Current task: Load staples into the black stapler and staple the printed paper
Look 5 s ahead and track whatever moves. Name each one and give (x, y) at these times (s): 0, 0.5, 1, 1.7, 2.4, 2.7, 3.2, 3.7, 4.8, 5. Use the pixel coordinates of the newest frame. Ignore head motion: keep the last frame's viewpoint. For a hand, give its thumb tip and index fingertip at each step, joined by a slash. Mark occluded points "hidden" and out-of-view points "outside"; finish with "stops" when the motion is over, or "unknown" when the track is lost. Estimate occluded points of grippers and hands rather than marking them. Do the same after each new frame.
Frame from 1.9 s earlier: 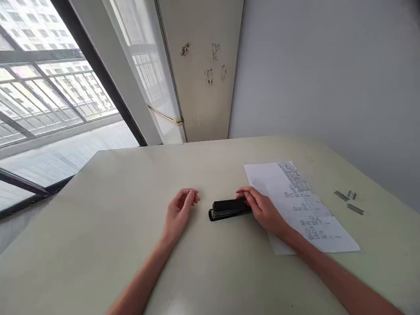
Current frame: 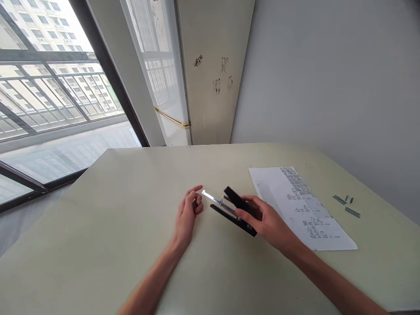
black stapler: (236, 212) (228, 188) (204, 173) stops
printed paper: (299, 207) (299, 207) (299, 207) (299, 207) (297, 206) (282, 220) (229, 236) (216, 233) stops
bunch of staple strips: (346, 204) (346, 204) (346, 204) (346, 204) (346, 204) (346, 204) (346, 204) (348, 201) (237, 169) (236, 171)
left hand: (196, 191)/(200, 188) (210, 197)/(211, 191) (190, 191)/(202, 189) (251, 240)/(254, 225) (279, 254)/(288, 229) (262, 276)/(274, 248) (219, 243)/(221, 219) (200, 235)/(199, 209) (201, 206)/(204, 195) (201, 206)/(203, 197)
right hand: (236, 210)/(236, 202) (229, 191)/(231, 183) (209, 178)/(206, 170) (318, 196)/(316, 196) (337, 236)/(329, 221) (332, 242)/(321, 220) (271, 250)/(260, 223) (335, 201)/(350, 187) (232, 167)/(228, 164) (230, 161)/(227, 161)

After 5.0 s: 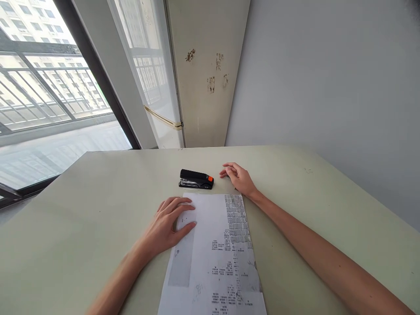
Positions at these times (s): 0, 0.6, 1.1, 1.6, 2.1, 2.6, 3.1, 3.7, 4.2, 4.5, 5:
black stapler: (196, 179) (196, 179) (196, 179) (196, 179) (196, 179) (196, 179) (196, 179) (198, 177) (238, 187) (278, 210) (278, 213)
left hand: (193, 223)/(195, 211) (192, 223)/(195, 213) (192, 225)/(195, 214) (192, 223)/(194, 213) (192, 221)/(193, 210) (180, 206)/(180, 202) (185, 215)/(187, 199) (200, 180)/(195, 169) (241, 191)/(236, 183) (283, 215)/(279, 207) (253, 206)/(251, 186)
right hand: (226, 168)/(222, 168) (220, 159)/(218, 165) (242, 179)/(241, 182) (240, 192)/(236, 193) (251, 177)/(248, 181) (256, 176)/(254, 180) (264, 184)/(260, 187) (269, 187)/(265, 192) (276, 180)/(270, 184) (285, 174)/(278, 178) (276, 179)/(269, 184)

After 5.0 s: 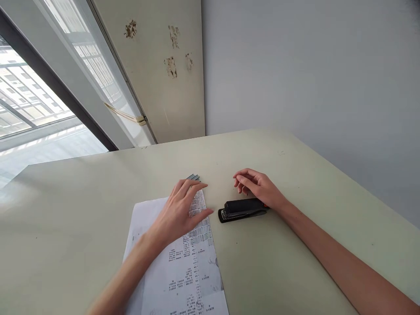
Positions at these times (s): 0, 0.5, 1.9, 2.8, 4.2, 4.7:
staple strip: hidden hidden hidden (196, 194) (218, 215) (212, 216)
left hand: (212, 211)/(210, 187) (217, 221)/(216, 205) (197, 185)/(192, 189) (195, 194)/(192, 197) (215, 220)/(220, 214) (203, 221)/(208, 219)
right hand: (237, 176)/(233, 180) (238, 176)/(234, 181) (236, 190)/(233, 196) (234, 192)/(232, 196) (234, 193)/(233, 196) (239, 188)/(234, 194)

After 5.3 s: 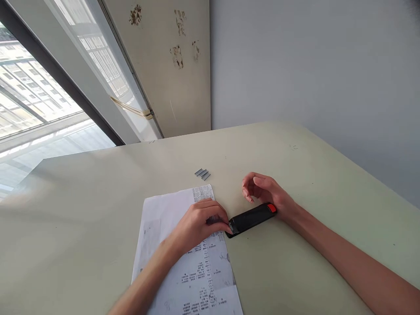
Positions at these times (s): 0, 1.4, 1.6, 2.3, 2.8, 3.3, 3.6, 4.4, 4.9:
black stapler: (251, 219) (246, 224) (246, 224) (240, 240) (236, 246) (228, 246) stops
printed paper: (184, 250) (184, 250) (180, 259) (187, 261) (195, 268) stops
left hand: (233, 230)/(227, 226) (185, 192)/(176, 198) (183, 194)/(179, 195) (181, 195)/(180, 202) (196, 223)/(194, 214) (221, 301)/(228, 261) (218, 298)/(227, 261) (223, 295)/(231, 259) (222, 295)/(231, 258)
right hand: (251, 177)/(246, 190) (241, 191)/(238, 196) (234, 205)/(232, 208) (226, 220)/(226, 228) (218, 208)/(217, 209) (204, 222)/(206, 206) (203, 220)/(206, 204) (202, 223)/(207, 202) (204, 224)/(204, 205)

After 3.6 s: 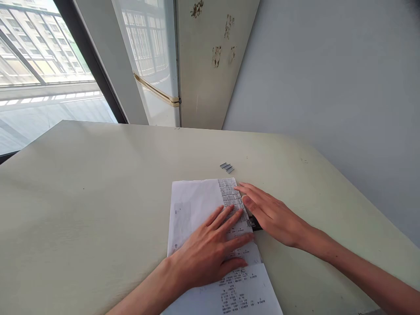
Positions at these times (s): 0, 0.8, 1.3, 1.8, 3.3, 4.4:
black stapler: (256, 223) (255, 224) (253, 225) (252, 223) (260, 223) (278, 182)
right hand: (242, 197)/(234, 189) (239, 200)/(234, 187) (238, 202)/(231, 190) (240, 201)/(232, 190) (266, 205)/(250, 197) (281, 185)/(277, 180)

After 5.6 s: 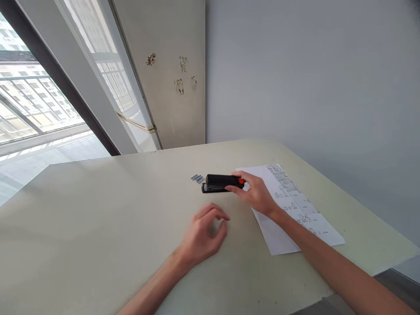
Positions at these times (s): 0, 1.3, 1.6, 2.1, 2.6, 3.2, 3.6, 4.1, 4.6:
black stapler: (223, 184) (194, 204) (194, 203) (196, 203) (190, 214) (192, 216) (193, 208) (195, 204) (179, 197)
staple strip: hidden hidden (168, 211) (169, 209) (165, 213) (161, 218) hidden hidden hidden
left hand: (225, 223)/(230, 223) (138, 195)/(155, 197) (143, 195)/(159, 199) (159, 199)/(171, 203) (154, 198)/(163, 197) (152, 202)/(156, 200) (166, 209)/(170, 196) (171, 209)/(173, 204) (150, 208)/(156, 207)
right hand: (227, 185)/(228, 179) (208, 190)/(201, 197) (208, 191)/(201, 197) (201, 206)/(201, 200) (193, 211)/(192, 213) (196, 211)/(193, 212) (197, 205)/(200, 201) (201, 206)/(203, 198) (183, 200)/(184, 193)

